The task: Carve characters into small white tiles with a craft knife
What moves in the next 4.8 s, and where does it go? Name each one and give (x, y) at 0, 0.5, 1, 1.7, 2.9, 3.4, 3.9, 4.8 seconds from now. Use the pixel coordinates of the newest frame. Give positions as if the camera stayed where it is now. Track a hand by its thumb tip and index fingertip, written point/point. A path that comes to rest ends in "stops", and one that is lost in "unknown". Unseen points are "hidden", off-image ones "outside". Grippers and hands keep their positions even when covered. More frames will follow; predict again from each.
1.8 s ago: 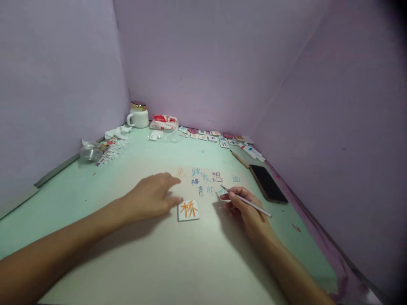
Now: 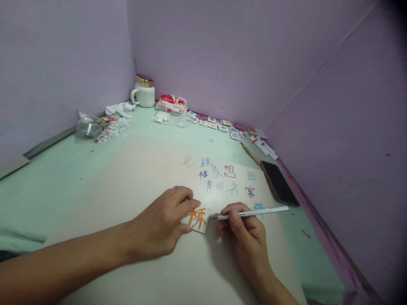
white square tile with orange character: (197, 219) (196, 219) (198, 219) (194, 215) (197, 208) (198, 202) stops
silver craft knife: (249, 213) (253, 214) (259, 215) (251, 215) (235, 199) (235, 187) (232, 185) (231, 186)
left hand: (186, 221)/(201, 209) (186, 222)/(201, 210) (185, 220)/(203, 212) (187, 225)/(196, 212) (191, 219)/(198, 204) (195, 212)/(200, 197) (195, 214)/(200, 198) (197, 210)/(202, 198)
right hand: (230, 210)/(222, 218) (235, 210)/(226, 215) (241, 209)/(233, 213) (226, 209)/(219, 214) (213, 200)/(210, 203) (218, 188)/(214, 194) (217, 184)/(216, 192) (221, 183)/(217, 192)

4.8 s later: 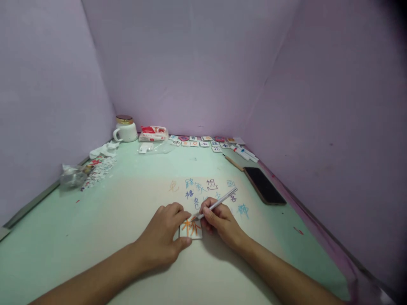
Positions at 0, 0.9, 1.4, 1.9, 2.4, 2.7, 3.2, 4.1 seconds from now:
white square tile with orange character: (191, 227) (194, 214) (193, 211) (194, 206) (194, 207) (194, 208) (193, 207) (191, 203)
silver craft knife: (214, 205) (213, 188) (217, 186) (220, 187) (222, 189) (220, 188) (221, 189) (223, 194)
left hand: (191, 236)/(193, 222) (195, 219)/(193, 208) (195, 219)/(195, 204) (194, 215)/(196, 202) (194, 216)/(195, 201) (194, 217)/(195, 201) (192, 218)/(194, 202) (192, 210)/(184, 200)
right hand: (203, 205)/(204, 213) (204, 189)/(204, 199) (207, 186)/(204, 196) unknown

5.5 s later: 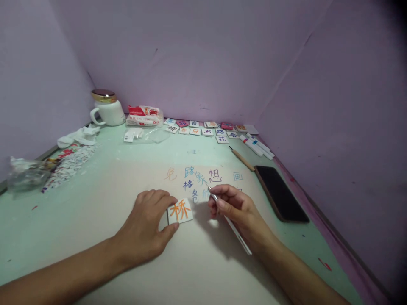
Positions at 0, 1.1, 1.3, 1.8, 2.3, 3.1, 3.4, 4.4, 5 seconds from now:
white square tile with orange character: (180, 211) (180, 210) (179, 214) (180, 215) (181, 218) (181, 219) stops
silver craft knife: (229, 221) (221, 215) (221, 215) (221, 217) (220, 218) (219, 218) (220, 216) (221, 220) (221, 221)
left hand: (173, 220)/(178, 206) (180, 222)/(185, 200) (181, 222)/(187, 205) (181, 224)/(189, 206) (180, 227)/(192, 209) (180, 227)/(192, 209) (180, 227)/(192, 208) (182, 231)/(191, 211) (182, 231)/(191, 211)
right hand: (217, 199)/(213, 193) (211, 211)/(203, 209) (210, 211)/(203, 209) (208, 213)/(201, 213) (205, 214)/(200, 216) (205, 215)/(199, 217) (208, 212)/(204, 215) (208, 217)/(204, 222) (207, 218)/(203, 222)

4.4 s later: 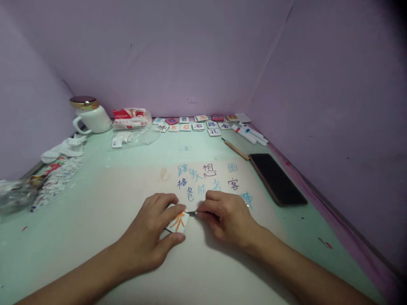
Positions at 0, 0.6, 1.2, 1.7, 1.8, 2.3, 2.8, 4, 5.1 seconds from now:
left hand: (179, 231)/(186, 210) (179, 231)/(186, 210) (181, 233)/(186, 211) (180, 231)/(187, 211) (181, 231)/(187, 211) (179, 231)/(187, 211) (178, 232)/(187, 210) (176, 237)/(188, 217) (173, 236)/(188, 220)

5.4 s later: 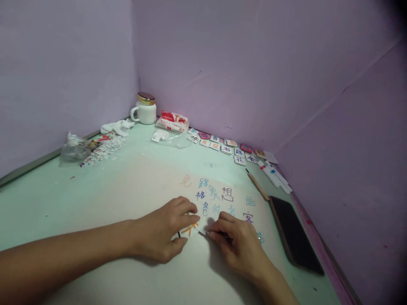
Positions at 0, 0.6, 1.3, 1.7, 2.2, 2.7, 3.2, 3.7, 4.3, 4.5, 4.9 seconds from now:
silver craft knife: (228, 237) (232, 232) (244, 239) (239, 239) (235, 239) (238, 236) (236, 232) (234, 234) stops
left hand: (181, 239)/(203, 227) (185, 233)/(197, 215) stops
right hand: (214, 234)/(210, 239) (221, 224)/(215, 224) (218, 230)/(214, 228) (218, 229)/(209, 234) (212, 230)/(205, 234) (217, 228)/(209, 235) (217, 226)/(210, 238) (215, 228)/(209, 240) (216, 228)/(209, 237) (216, 227)/(210, 242) (216, 228)/(210, 243)

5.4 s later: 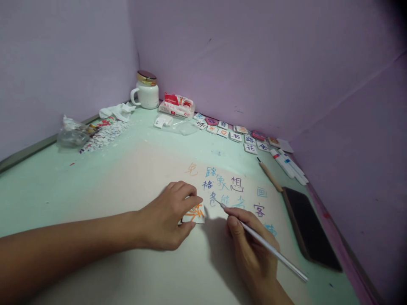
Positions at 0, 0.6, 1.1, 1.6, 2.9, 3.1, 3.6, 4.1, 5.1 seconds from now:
white square tile with orange character: (193, 213) (194, 211) (194, 212) (192, 205) (189, 202) (190, 203) (190, 203) (190, 204) hidden
silver craft knife: (259, 240) (242, 234) (242, 233) (240, 212) (222, 202) (222, 203) (224, 204) (224, 206) (222, 208)
left hand: (190, 221)/(204, 207) (191, 221)/(206, 205) (188, 221)/(207, 204) (191, 215)/(202, 192) (179, 207)/(188, 192) (178, 207)/(187, 191) (176, 208)/(188, 193) (179, 210)/(189, 195) unknown
right hand: (229, 219)/(224, 212) (231, 222)/(225, 203) (238, 220)/(229, 200) (239, 208)/(239, 202) (218, 198)/(210, 195) (219, 200)/(210, 196) (221, 201)/(212, 198) (222, 205)/(213, 199) (219, 205)/(209, 200)

